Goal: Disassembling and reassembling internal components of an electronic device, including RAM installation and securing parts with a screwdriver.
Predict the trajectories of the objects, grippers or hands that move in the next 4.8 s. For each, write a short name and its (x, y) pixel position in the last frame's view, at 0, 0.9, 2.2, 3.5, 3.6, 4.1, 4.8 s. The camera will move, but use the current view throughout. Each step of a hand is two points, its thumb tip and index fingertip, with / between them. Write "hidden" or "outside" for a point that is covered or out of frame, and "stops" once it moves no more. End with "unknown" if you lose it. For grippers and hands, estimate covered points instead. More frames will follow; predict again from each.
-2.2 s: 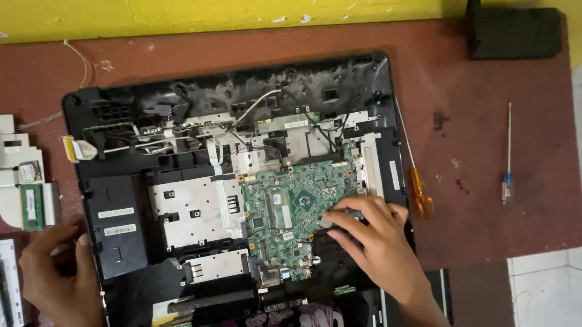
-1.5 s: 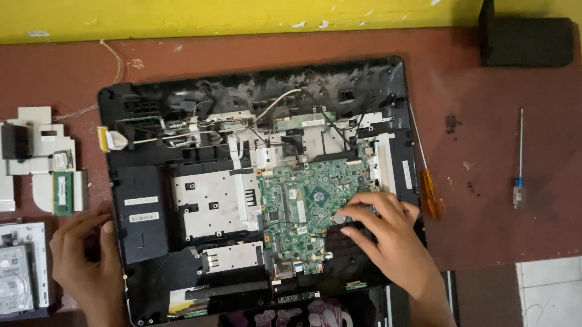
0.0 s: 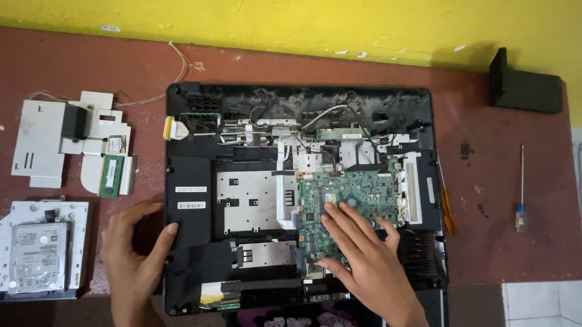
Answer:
left hand: (174, 226)/(158, 209) (176, 224)/(160, 207) (177, 225)/(162, 205) (170, 220)/(171, 228) (171, 220)/(171, 226) (170, 226)/(164, 229) (152, 226)/(150, 232)
right hand: (319, 261)/(321, 214) (333, 258)/(336, 219) (329, 235)/(332, 233) (318, 285)/(327, 267) (318, 285)/(328, 268) (332, 262)/(329, 245) (121, 151)/(108, 145)

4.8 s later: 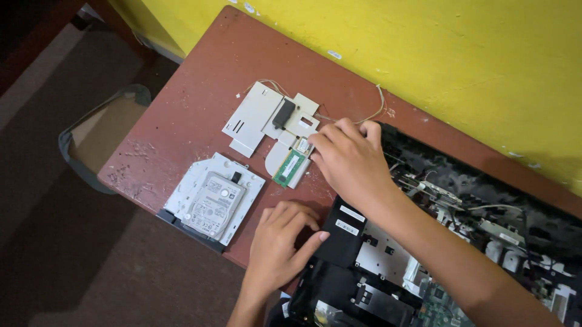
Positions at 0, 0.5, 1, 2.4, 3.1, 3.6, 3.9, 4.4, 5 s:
small wireless card with white label: (303, 145) (305, 145) (306, 145) (518, 326) outside outside stops
left hand: (328, 232)/(313, 233) (328, 231)/(314, 232) (329, 231)/(315, 231) (328, 228)/(323, 225) stops
right hand: (316, 155)/(316, 147) (306, 146)/(315, 143) (306, 150)/(311, 140) outside/(521, 313) outside/(459, 316) outside/(459, 311) outside/(457, 313) outside/(455, 319) outside/(443, 316)

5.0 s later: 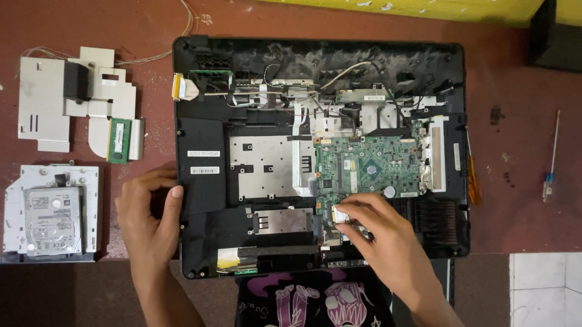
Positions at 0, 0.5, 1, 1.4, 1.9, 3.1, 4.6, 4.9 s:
left hand: (181, 187)/(176, 184) (179, 189)/(175, 186) (178, 188)/(174, 186) (179, 187)/(176, 186) (178, 186)/(177, 186) (180, 189)/(178, 182) (181, 189)/(178, 184) (178, 214)/(158, 198)
right hand: (341, 230)/(335, 207) (341, 223)/(343, 216) (339, 225)/(342, 217) (338, 225)/(340, 217) (336, 227)/(337, 218) (348, 236)/(344, 213) (340, 236)/(342, 216) (334, 242)/(348, 208)

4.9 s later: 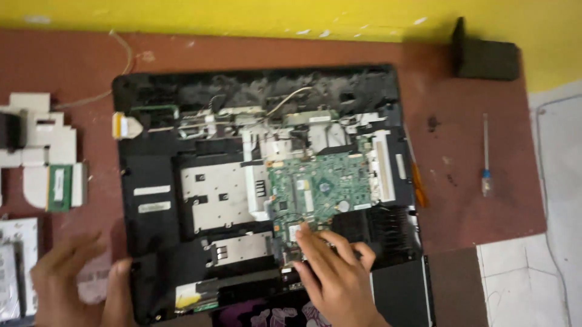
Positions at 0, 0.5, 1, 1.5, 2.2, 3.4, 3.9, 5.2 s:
orange-handled screwdriver: (414, 165) (414, 165) (418, 163) (501, 183) (561, 227) (561, 210) (554, 209) (572, 217)
left hand: (124, 256)/(100, 242) (304, 295)/(290, 272) (322, 277)/(307, 237) (318, 272)/(303, 234) (305, 272)/(302, 234) (303, 264)/(302, 233) (304, 265)/(302, 233) (310, 266)/(306, 235)
right hand: (293, 262)/(302, 227) (440, 194)/(444, 177) (422, 195)/(429, 180) (519, 207)/(535, 202) outside outside outside outside

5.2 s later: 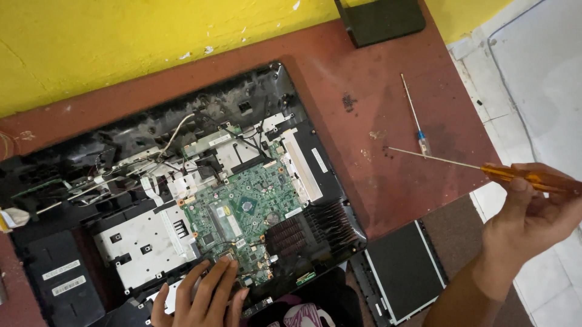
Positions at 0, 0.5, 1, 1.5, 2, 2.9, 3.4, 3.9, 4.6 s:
small wireless card with white label: (227, 256) (226, 263) hidden hidden hidden (218, 265) (222, 260) stops
orange-handled screwdriver: (482, 169) (486, 186) (382, 217) (375, 227) (361, 227) (387, 198) (339, 206) (326, 213) (282, 237)
tiny screw: (387, 148) (367, 172) (268, 251) (248, 280) (248, 290) (273, 227) (244, 240) (239, 241) (216, 261)
left hand: (249, 292)/(238, 261) (246, 292)/(232, 269) (237, 299)/(236, 279) (228, 298)/(230, 289) (222, 310)/(228, 300) (252, 303)/(225, 272) (265, 298)/(229, 273) (270, 300)/(234, 266) (267, 299)/(232, 266)
right hand: (525, 173)/(551, 171) (538, 192)/(537, 192) (425, 215)/(457, 163) (418, 222)/(449, 168) (394, 214)/(400, 176) (436, 194)/(438, 177) (377, 195)/(390, 178) (367, 203)/(361, 190) (324, 229)/(326, 191)

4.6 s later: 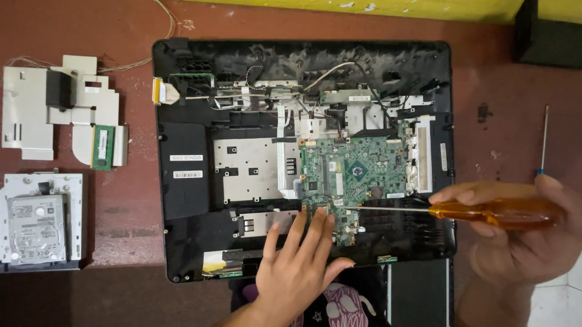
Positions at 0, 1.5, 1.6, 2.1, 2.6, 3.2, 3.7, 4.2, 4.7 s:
orange-handled screwdriver: (435, 211) (418, 206) (416, 208) (383, 229) (386, 222) (380, 234) (378, 229) (380, 226) (383, 233)
left hand: (356, 263)/(330, 221) (357, 260)/(332, 220) (357, 260)/(332, 220) (356, 260)/(332, 220) (357, 260)/(331, 222) (357, 259)/(332, 222) (357, 258)/(331, 222) (357, 258)/(331, 221) (362, 274)/(331, 221)
right hand: (489, 220)/(541, 182) (469, 218)/(512, 180) (466, 221)/(506, 183) (396, 246)/(424, 205) (397, 235)/(421, 196) (395, 253)/(428, 219) (389, 240)/(434, 206) (403, 242)/(429, 204) (387, 249)/(448, 231)

